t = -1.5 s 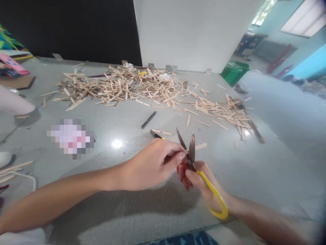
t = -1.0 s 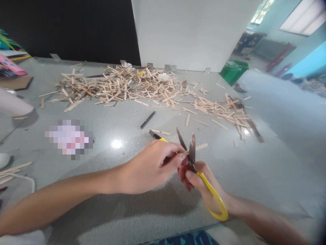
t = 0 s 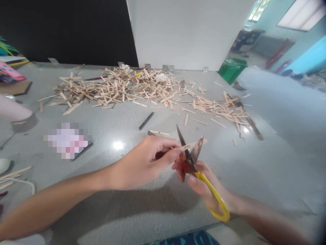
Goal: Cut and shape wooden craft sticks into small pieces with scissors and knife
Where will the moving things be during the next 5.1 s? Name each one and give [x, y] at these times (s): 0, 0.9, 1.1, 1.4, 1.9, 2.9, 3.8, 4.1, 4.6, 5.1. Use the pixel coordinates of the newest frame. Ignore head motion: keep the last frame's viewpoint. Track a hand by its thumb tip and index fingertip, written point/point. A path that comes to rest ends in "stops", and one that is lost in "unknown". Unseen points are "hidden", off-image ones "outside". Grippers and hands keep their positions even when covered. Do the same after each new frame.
wooden craft stick: [190, 146] [189, 151] [189, 151] [189, 150] [188, 150] [159, 109] [175, 125] [172, 123] [175, 127] [180, 127]
left hand: [185, 150]/[187, 168] [185, 157]/[186, 176] [184, 157]/[185, 176] [183, 157]/[182, 175] [182, 156]/[178, 173] [155, 118]/[162, 134] [169, 126]/[174, 144] [168, 125]/[172, 142] [170, 129]/[172, 145] [174, 129]/[170, 150]
right hand: [186, 179]/[177, 173] [183, 173]/[182, 180] [183, 172]/[182, 180] [183, 170]/[185, 181] [181, 171]/[186, 182] [189, 177]/[184, 182] [182, 167]/[201, 179] [184, 171]/[193, 180] [182, 167]/[199, 179] [184, 166]/[202, 180]

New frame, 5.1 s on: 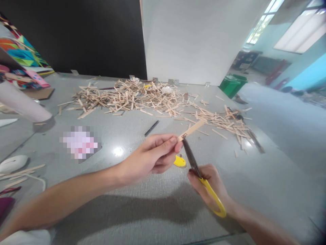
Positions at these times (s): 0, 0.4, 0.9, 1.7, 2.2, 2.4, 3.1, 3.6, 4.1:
scissors with yellow and red handles: [200, 177] [196, 169] [198, 172] [199, 177] [196, 175] [192, 175] [191, 174] [191, 172] [190, 175]
wooden craft stick: [184, 135] [168, 119] [179, 132] [184, 138] [175, 141] [167, 145] [163, 136] [158, 129] [165, 143]
left hand: [179, 137]/[176, 154] [168, 124]/[168, 140] [176, 134]/[175, 151] [181, 138]/[176, 160] [174, 131]/[174, 147] [178, 134]/[179, 148] [169, 129]/[168, 138] [164, 126]/[164, 134] [172, 138]/[172, 146]
right hand: [186, 173]/[204, 188] [184, 170]/[194, 180] [184, 171]/[199, 183] [187, 171]/[203, 182] [186, 171]/[201, 183] [185, 173]/[200, 184] [179, 177]/[191, 184] [180, 174]/[190, 183] [180, 176]/[194, 187]

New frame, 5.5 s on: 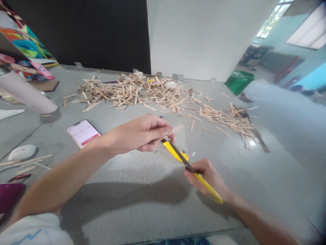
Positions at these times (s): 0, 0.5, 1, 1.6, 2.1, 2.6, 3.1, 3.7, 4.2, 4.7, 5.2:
wooden craft stick: [168, 135] [165, 129] [167, 128] [173, 137] [174, 137] [172, 142] [173, 141] [172, 138] stops
left hand: [176, 130]/[170, 142] [171, 124]/[170, 134] [170, 133]/[171, 135] [174, 141]/[177, 144] [176, 139]/[179, 143] [182, 136]/[179, 146] [187, 131]/[179, 147] [186, 129]/[181, 145] stops
right hand: [183, 173]/[199, 182] [180, 173]/[193, 179] [183, 170]/[198, 179] [185, 170]/[202, 179] [187, 169]/[203, 179] [188, 170]/[202, 178] [188, 166]/[202, 178] [185, 169]/[200, 178] [187, 167]/[199, 178] [189, 171]/[200, 180] [184, 170]/[198, 179]

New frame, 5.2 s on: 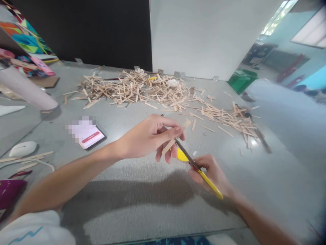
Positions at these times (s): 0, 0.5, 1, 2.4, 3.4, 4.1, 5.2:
scissors with yellow and red handles: [198, 169] [198, 171] [198, 165] [207, 178] [204, 184] [206, 184] [206, 175]
wooden craft stick: [176, 137] [177, 139] [176, 135] [169, 149] [168, 157] [169, 157] [183, 137]
left hand: [188, 128]/[183, 144] [190, 128]/[184, 145] [186, 132]/[187, 139] [176, 138]/[175, 146] [172, 147]/[170, 154] [174, 147]/[173, 150] [183, 149]/[188, 141]
right hand: [186, 170]/[200, 179] [188, 169]/[203, 179] [188, 165]/[205, 174] [206, 185]/[199, 188] [195, 193]/[209, 197] [201, 194]/[207, 195] [193, 176]/[211, 183]

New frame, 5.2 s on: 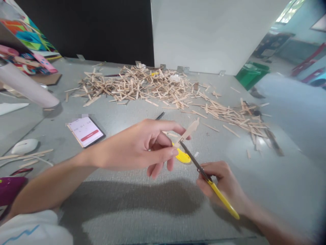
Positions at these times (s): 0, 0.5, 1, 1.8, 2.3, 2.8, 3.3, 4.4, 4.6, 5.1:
scissors with yellow and red handles: [208, 179] [208, 179] [207, 180] [202, 176] [202, 175] [204, 173] [205, 167] [207, 175] stops
wooden craft stick: [182, 139] [182, 139] [182, 139] [174, 142] [179, 141] [181, 134] [172, 120] [180, 132] [180, 132] [180, 135]
left hand: [181, 153]/[187, 144] [183, 156]/[188, 141] [182, 153]/[187, 143] [185, 132]/[176, 152] [186, 129]/[187, 149] [185, 136]/[193, 142] [177, 127]/[172, 139] [184, 140]/[185, 145] [185, 142]/[184, 148] [185, 144]/[185, 150]
right hand: [193, 179]/[213, 189] [193, 179]/[213, 187] [191, 183]/[211, 189] [197, 173]/[214, 185] [195, 171]/[210, 184] [190, 174]/[211, 185] [199, 173]/[205, 191] [194, 177]/[211, 184] stops

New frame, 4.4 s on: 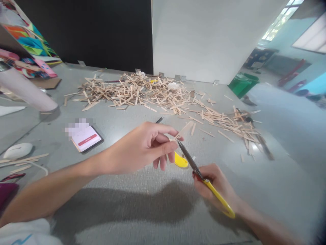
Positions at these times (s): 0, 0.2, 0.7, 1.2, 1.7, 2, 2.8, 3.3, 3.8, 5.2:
wooden craft stick: [178, 137] [178, 137] [178, 140] [174, 143] [173, 148] [170, 138] [177, 143] [180, 142] [186, 142] [195, 166]
left hand: [182, 144]/[183, 149] [183, 145]/[182, 151] [183, 148]/[182, 154] [181, 135]/[181, 150] [182, 134]/[181, 150] [177, 125]/[179, 138] [182, 149]/[189, 141] [185, 147]/[193, 137] [191, 148]/[183, 120] [199, 168]/[199, 145]
right hand: [192, 181]/[208, 188] [190, 181]/[208, 187] [189, 180]/[208, 187] [191, 178]/[208, 187] [192, 173]/[208, 185] [191, 171]/[207, 183] [190, 177]/[208, 186] [190, 180]/[203, 185] [197, 190]/[192, 191] unknown

